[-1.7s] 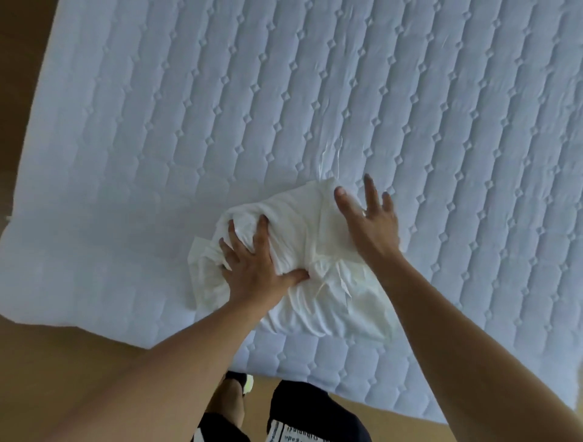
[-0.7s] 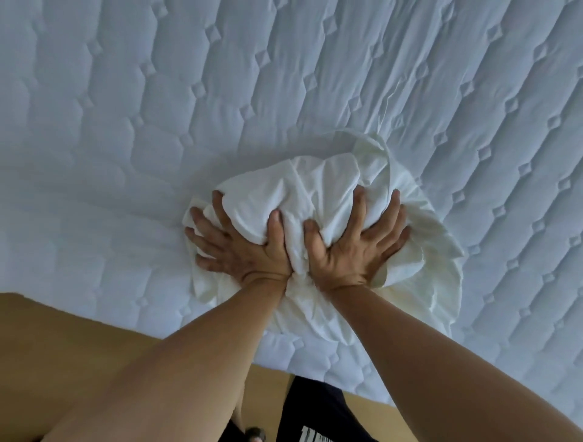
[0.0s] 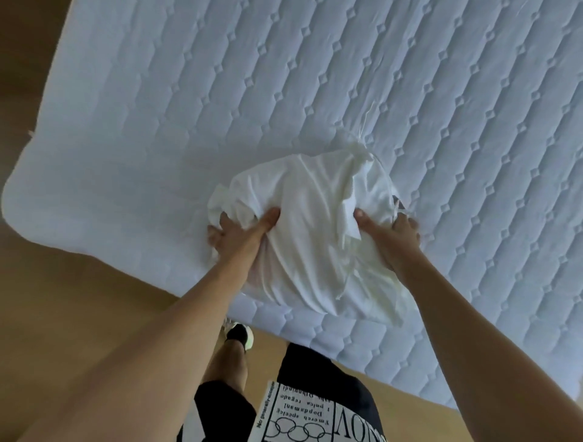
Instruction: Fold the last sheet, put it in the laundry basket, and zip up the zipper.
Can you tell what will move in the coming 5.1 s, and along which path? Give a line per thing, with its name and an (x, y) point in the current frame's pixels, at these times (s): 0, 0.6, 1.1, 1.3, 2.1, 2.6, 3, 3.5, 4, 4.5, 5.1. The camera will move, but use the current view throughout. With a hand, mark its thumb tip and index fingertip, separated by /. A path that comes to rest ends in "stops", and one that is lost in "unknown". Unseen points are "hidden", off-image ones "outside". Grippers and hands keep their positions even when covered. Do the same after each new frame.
left hand: (284, 207)/(225, 210) (313, 212)/(239, 200) (310, 231)/(236, 194) (305, 226)/(228, 185) unknown
right hand: (353, 209)/(385, 200) (305, 223)/(364, 207) (317, 240)/(358, 218) (321, 236)/(374, 198) unknown

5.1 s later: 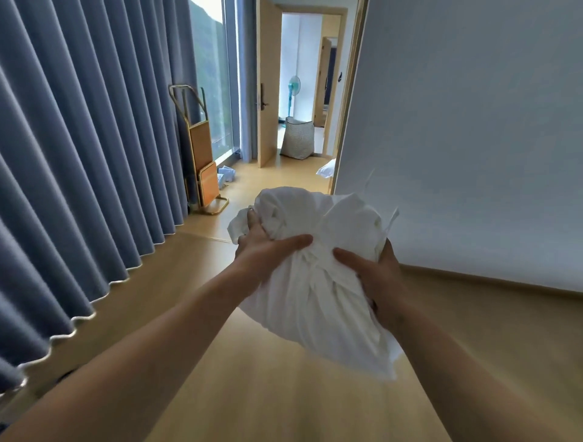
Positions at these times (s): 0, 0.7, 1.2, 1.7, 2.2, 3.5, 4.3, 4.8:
white bed sheet: (319, 272) (283, 186) (276, 159) (260, 152) (254, 141) (289, 125) (298, 122) (302, 127)
left hand: (313, 230)/(249, 203) (277, 144)/(248, 139) (264, 123)/(247, 121) (254, 119)/(241, 119) (244, 109)/(236, 112) (282, 100)/(279, 104) (295, 101)/(290, 104) (297, 107)/(292, 111)
right hand: (336, 249)/(362, 226) (286, 151)/(300, 149) (272, 129)/(283, 126) (259, 123)/(268, 125) (249, 114)/(256, 116) (285, 104)/(289, 104) (298, 103)/(300, 105) (300, 106)/(302, 107)

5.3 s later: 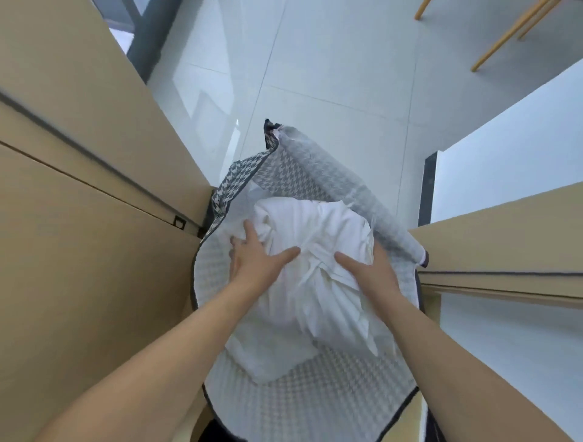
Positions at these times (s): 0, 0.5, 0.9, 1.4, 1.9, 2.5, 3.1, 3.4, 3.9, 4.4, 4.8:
white bed sheet: (317, 272) (294, 294) (296, 309) stops
houndstooth zippered laundry bag: (305, 287) (305, 287) (305, 287) (321, 281) (322, 292) (354, 320) (382, 333) (385, 369) (316, 432) outside outside
left hand: (297, 247)/(244, 217) (267, 316)/(262, 284) (264, 281)/(265, 245) (205, 270)/(205, 278) (172, 296)/(165, 308) (229, 312)/(212, 307) (271, 265)/(241, 245) (317, 207)/(295, 228) (292, 365)/(296, 319) outside/(387, 409) outside
right hand: (333, 251)/(359, 233) (311, 303)/(325, 274) (360, 284)/(380, 258) (413, 323)/(406, 333) (489, 321)/(479, 321) (423, 237)/(417, 246) (409, 253)/(412, 232) (382, 390)/(378, 330) (516, 378)/(490, 351) outside outside

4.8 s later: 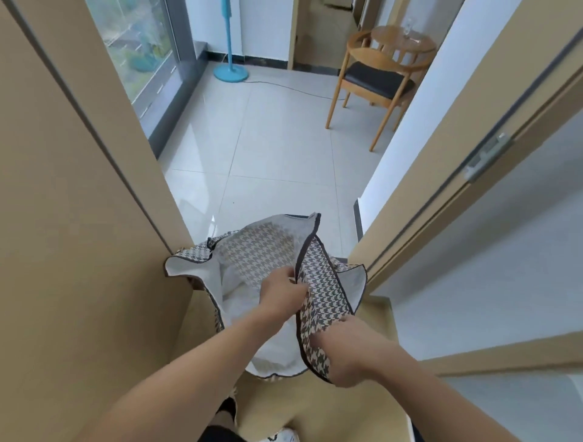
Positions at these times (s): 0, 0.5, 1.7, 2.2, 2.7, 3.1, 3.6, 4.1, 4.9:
houndstooth zippered laundry bag: (278, 292) (292, 298) (254, 277) (252, 270) (241, 265) (237, 268) (236, 259) (238, 257) (247, 256)
left hand: (305, 285)/(308, 279) (322, 351)/(327, 335) (224, 275)/(222, 282) (227, 262)/(223, 263) (195, 254)/(189, 253) (181, 265)/(176, 263) (181, 273)/(182, 280) (193, 294)/(192, 297) (213, 326)/(208, 322)
right hand: (334, 362)/(325, 353) (312, 291)/(301, 270) (235, 270)/(229, 267) (237, 254)/(230, 252) (230, 218)/(228, 212) (204, 236)/(204, 238) (188, 263)/(185, 266) (202, 277)/(192, 283) (212, 321)/(210, 331)

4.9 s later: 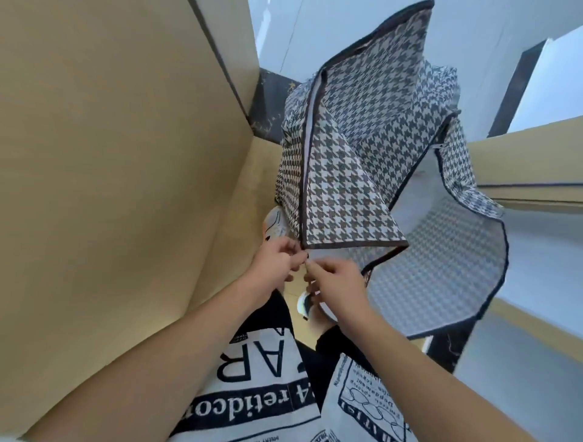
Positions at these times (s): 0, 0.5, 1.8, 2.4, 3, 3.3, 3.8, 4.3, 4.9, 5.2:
houndstooth zippered laundry bag: (383, 173) (403, 207) (405, 193) (396, 189) (408, 209) (399, 204) (395, 202) (420, 211) (413, 188) (417, 179)
left hand: (303, 258)/(300, 257) (301, 265)/(304, 266) (290, 215)/(294, 225) (255, 220)/(253, 226) (331, 282)/(330, 283) (326, 272)/(317, 268) (407, 318)/(402, 314) (390, 312)/(400, 315) (468, 279)/(464, 271) (437, 273)/(420, 267)
right hand: (308, 262)/(304, 278) (303, 261)/(299, 266) (325, 251)/(325, 255) (351, 272)/(349, 276) (375, 312)/(370, 318) (437, 337)/(433, 341) (426, 337)/(420, 340) (446, 325)/(462, 323) (437, 333)/(450, 332) (437, 331)/(448, 329)

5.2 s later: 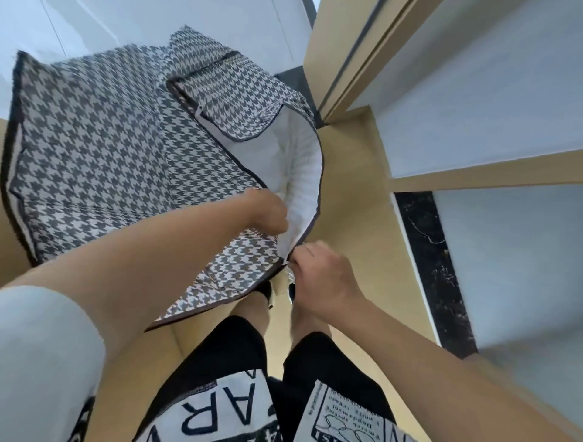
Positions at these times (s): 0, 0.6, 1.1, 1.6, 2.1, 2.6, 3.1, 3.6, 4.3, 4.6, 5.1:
houndstooth zippered laundry bag: (164, 164) (161, 170) (175, 182) (187, 178) (175, 190) (164, 182) (159, 153) (160, 140) (178, 172) (150, 142) (147, 140)
left hand: (276, 221)/(268, 225) (271, 177)/(287, 153) (286, 275)/(281, 276) (330, 254)/(319, 251) (311, 287)/(314, 277) (318, 108)/(301, 124) (300, 116)/(294, 128) (291, 98)/(285, 112) (50, 186)/(28, 194) outside outside
right hand: (305, 275)/(302, 269) (308, 262)/(310, 261) (310, 256)/(316, 264) (344, 225)/(349, 229) (311, 137)/(314, 143) (319, 99)/(324, 108) outside outside (279, 93)/(282, 107) (282, 51)/(298, 70) (259, 21)/(267, 20)

